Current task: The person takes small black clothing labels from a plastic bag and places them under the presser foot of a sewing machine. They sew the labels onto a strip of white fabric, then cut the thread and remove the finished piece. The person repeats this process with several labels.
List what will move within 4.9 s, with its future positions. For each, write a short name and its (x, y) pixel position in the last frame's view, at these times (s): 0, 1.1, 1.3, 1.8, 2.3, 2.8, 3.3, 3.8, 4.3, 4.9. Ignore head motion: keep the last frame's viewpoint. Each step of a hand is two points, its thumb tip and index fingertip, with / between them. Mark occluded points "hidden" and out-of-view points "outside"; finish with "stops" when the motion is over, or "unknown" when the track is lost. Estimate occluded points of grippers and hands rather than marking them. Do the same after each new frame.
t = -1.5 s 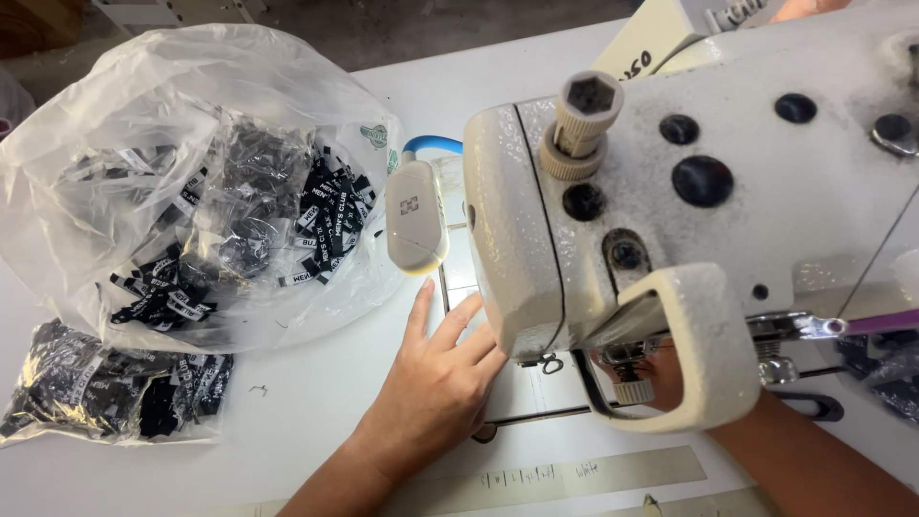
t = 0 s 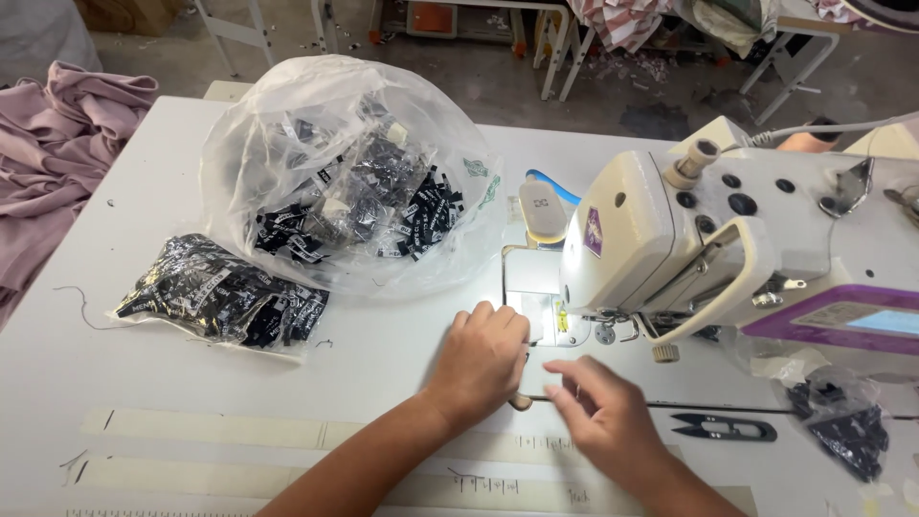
black Men's Club label with size tab: hidden (528, 361) (524, 362) (526, 362) (529, 352) (528, 354) (440, 330) hidden hidden hidden
left hand: (520, 342)/(516, 349) (513, 344)/(529, 331) (524, 353)/(533, 337) (511, 347)/(529, 342) (512, 341)/(522, 334) (526, 356)/(538, 339) (415, 338)/(427, 308) (232, 211)/(257, 183) (366, 262)/(366, 254) (351, 177)/(364, 196)
right hand: (551, 391)/(546, 371) (546, 368)/(547, 378) (547, 370)/(545, 378) (541, 374)/(541, 380) (545, 369)/(550, 378) (540, 358)/(541, 366) (550, 366)/(550, 376) (542, 387)/(539, 391) (545, 390)/(540, 394) (541, 398)/(542, 405)

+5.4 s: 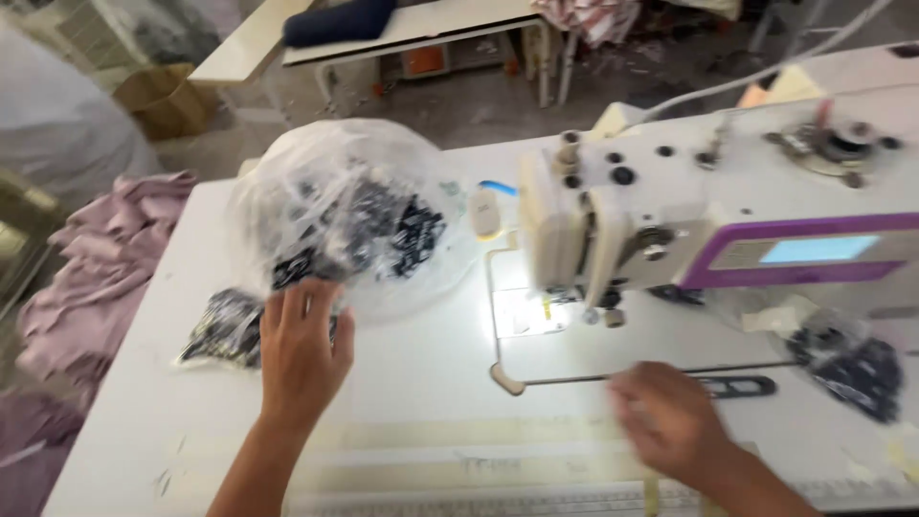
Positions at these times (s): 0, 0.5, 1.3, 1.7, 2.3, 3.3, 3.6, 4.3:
large white plastic bag of labels: (352, 218) (352, 218) (371, 204) (366, 199) (357, 205) stops
full clear packet of black labels: (244, 330) (244, 330) (244, 330) (244, 330) (244, 330) (244, 330) (244, 330) (275, 322)
crinkled clear packet of labels: (362, 223) (362, 223) (377, 207) (369, 204) (373, 200) (363, 226) stops
left hand: (344, 309)/(339, 289) (350, 269)/(358, 260) (320, 284)/(325, 262) (301, 271)/(309, 244) (367, 250)/(370, 248) (392, 348)/(390, 347) (372, 361)/(376, 352) (304, 333)/(301, 337)
right hand: (619, 398)/(612, 395) (553, 416)/(557, 417) (396, 239)/(391, 239) (396, 218)/(391, 215) (400, 207)/(391, 204) (412, 321)/(413, 333) (414, 333)/(413, 338) (329, 324)/(327, 325)

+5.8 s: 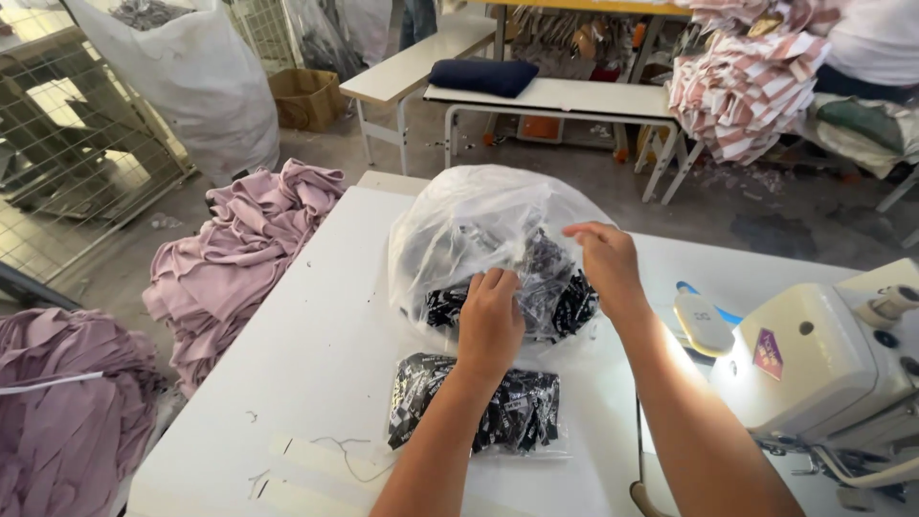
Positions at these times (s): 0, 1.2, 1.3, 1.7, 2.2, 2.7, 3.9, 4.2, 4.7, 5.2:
small tape-wrapped packet of black labels: hidden (582, 200) (577, 223) (665, 473) outside outside outside outside outside outside
left hand: (506, 294)/(516, 294) (467, 310)/(466, 305) (477, 291)/(480, 281) (663, 483)/(664, 472) outside outside outside outside outside outside
right hand: (581, 237)/(565, 230) (606, 211)/(607, 211) (607, 235)/(611, 236) (701, 480)/(695, 447) outside outside outside outside outside outside

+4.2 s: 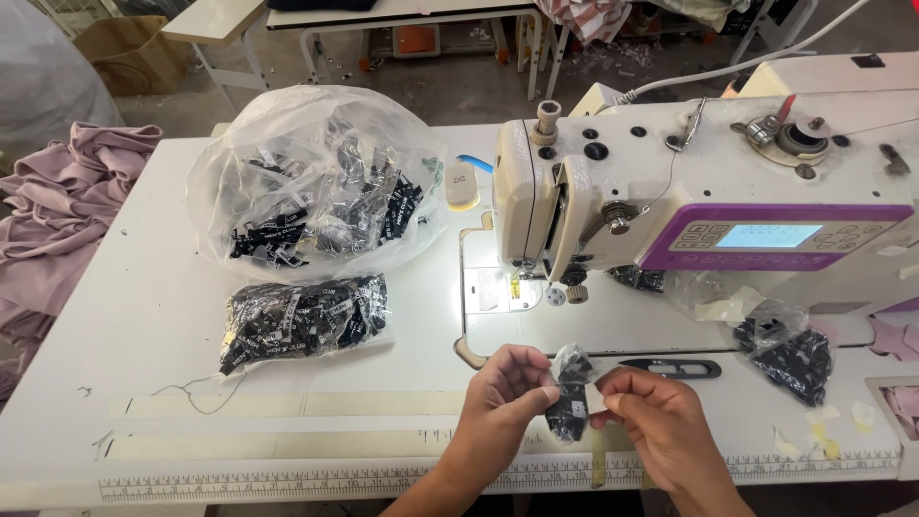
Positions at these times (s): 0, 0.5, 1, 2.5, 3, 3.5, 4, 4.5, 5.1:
small tape-wrapped packet of black labels: (569, 393) (570, 389) (564, 404) (535, 374) (538, 370) (554, 388) (535, 385) (523, 379) (523, 379)
small clear pouch of black size tags: (785, 353) (785, 353) (785, 353) (785, 353) (785, 353) (785, 353) (785, 353) (765, 347) (728, 430)
left hand: (555, 389)/(546, 369) (569, 403)/(569, 385) (539, 396)/(539, 381) (484, 353)/(502, 359) (459, 342)/(471, 353) (494, 353)/(503, 370) (477, 354)/(487, 358) (453, 374)/(433, 336) (732, 395)/(732, 401)
right hand: (608, 394)/(604, 405) (580, 406)/(587, 417) (641, 395)/(640, 412) (604, 368)/(589, 376) (634, 401)/(615, 400) (589, 410)/(590, 373) (627, 422)/(610, 408) (787, 332)/(795, 323) (811, 426)/(792, 417)

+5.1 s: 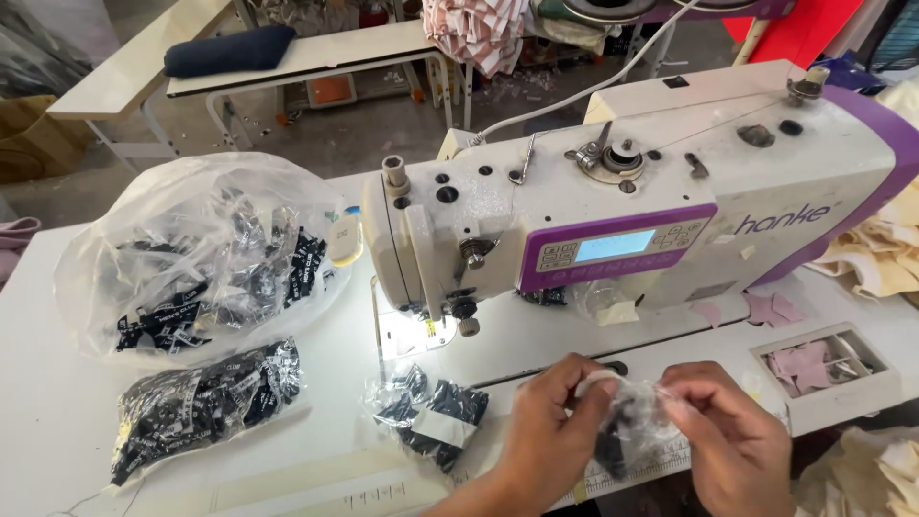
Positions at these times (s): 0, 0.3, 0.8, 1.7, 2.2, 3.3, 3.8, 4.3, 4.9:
small tape-wrapped packet of black labels: (431, 415) (431, 415) (431, 415) (431, 415) (431, 415) (431, 415) (431, 415) (521, 370) (567, 323)
small clear pouch of black size tags: (626, 424) (636, 471) (704, 387) (716, 315) (726, 341) hidden hidden hidden hidden
tiny clear packet of black tags: (546, 296) (546, 296) (546, 296) (610, 302) (609, 310) hidden hidden hidden hidden
left hand: (613, 392)/(615, 397) (625, 438)/(634, 439) (621, 373)/(623, 364) (606, 338)/(629, 321) (653, 341)/(673, 320) (291, 224)/(295, 217) (372, 364)/(352, 366) (511, 387)/(507, 383) (513, 453)/(515, 435)
right hand: (683, 406)/(669, 400) (641, 439)/(631, 426) (770, 349)/(777, 343) (795, 298)/(787, 283) (771, 341)/(780, 319) (534, 458)/(527, 450) (597, 401)/(586, 380) (547, 398)/(535, 371) (599, 361)/(593, 313)

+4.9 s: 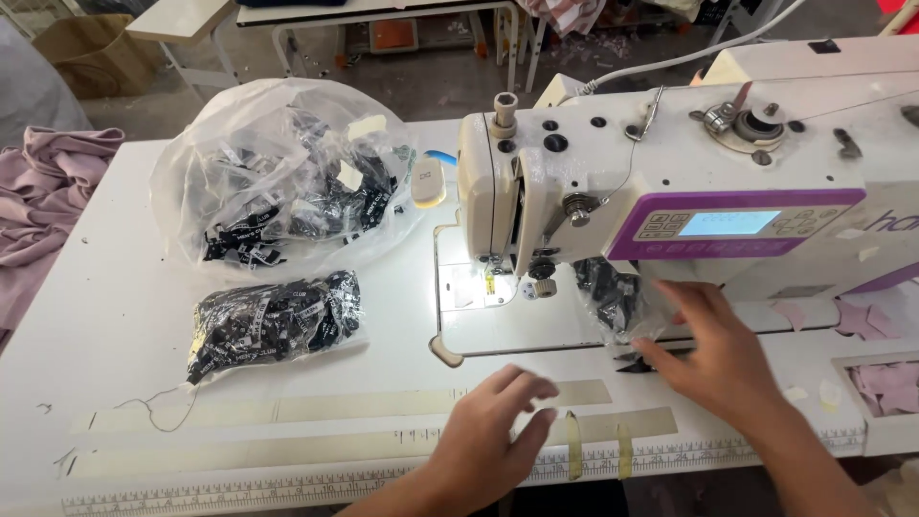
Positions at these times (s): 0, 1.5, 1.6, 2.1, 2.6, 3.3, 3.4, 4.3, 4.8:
full clear packet of black labels: (276, 326) (280, 315) (282, 313) (304, 321) (288, 319) (321, 322) (323, 322) (318, 315) (318, 315)
small tape-wrapped packet of black labels: (617, 299) (639, 270) stops
left hand: (554, 412)/(558, 396) (323, 337)/(319, 315) (313, 319)/(313, 306) (336, 324)/(342, 312) (332, 334)/(332, 322) (327, 340)/(341, 323) (330, 337)/(345, 321) (361, 307)/(365, 306) (359, 310)/(360, 311)
right hand: (647, 340)/(649, 291) (682, 363)/(675, 342) (659, 364)/(654, 349) (615, 388)/(605, 361) (604, 388)/(593, 367) (599, 396)/(587, 376) (600, 397)/(588, 379) (598, 407)/(586, 388) (603, 412)/(586, 397)

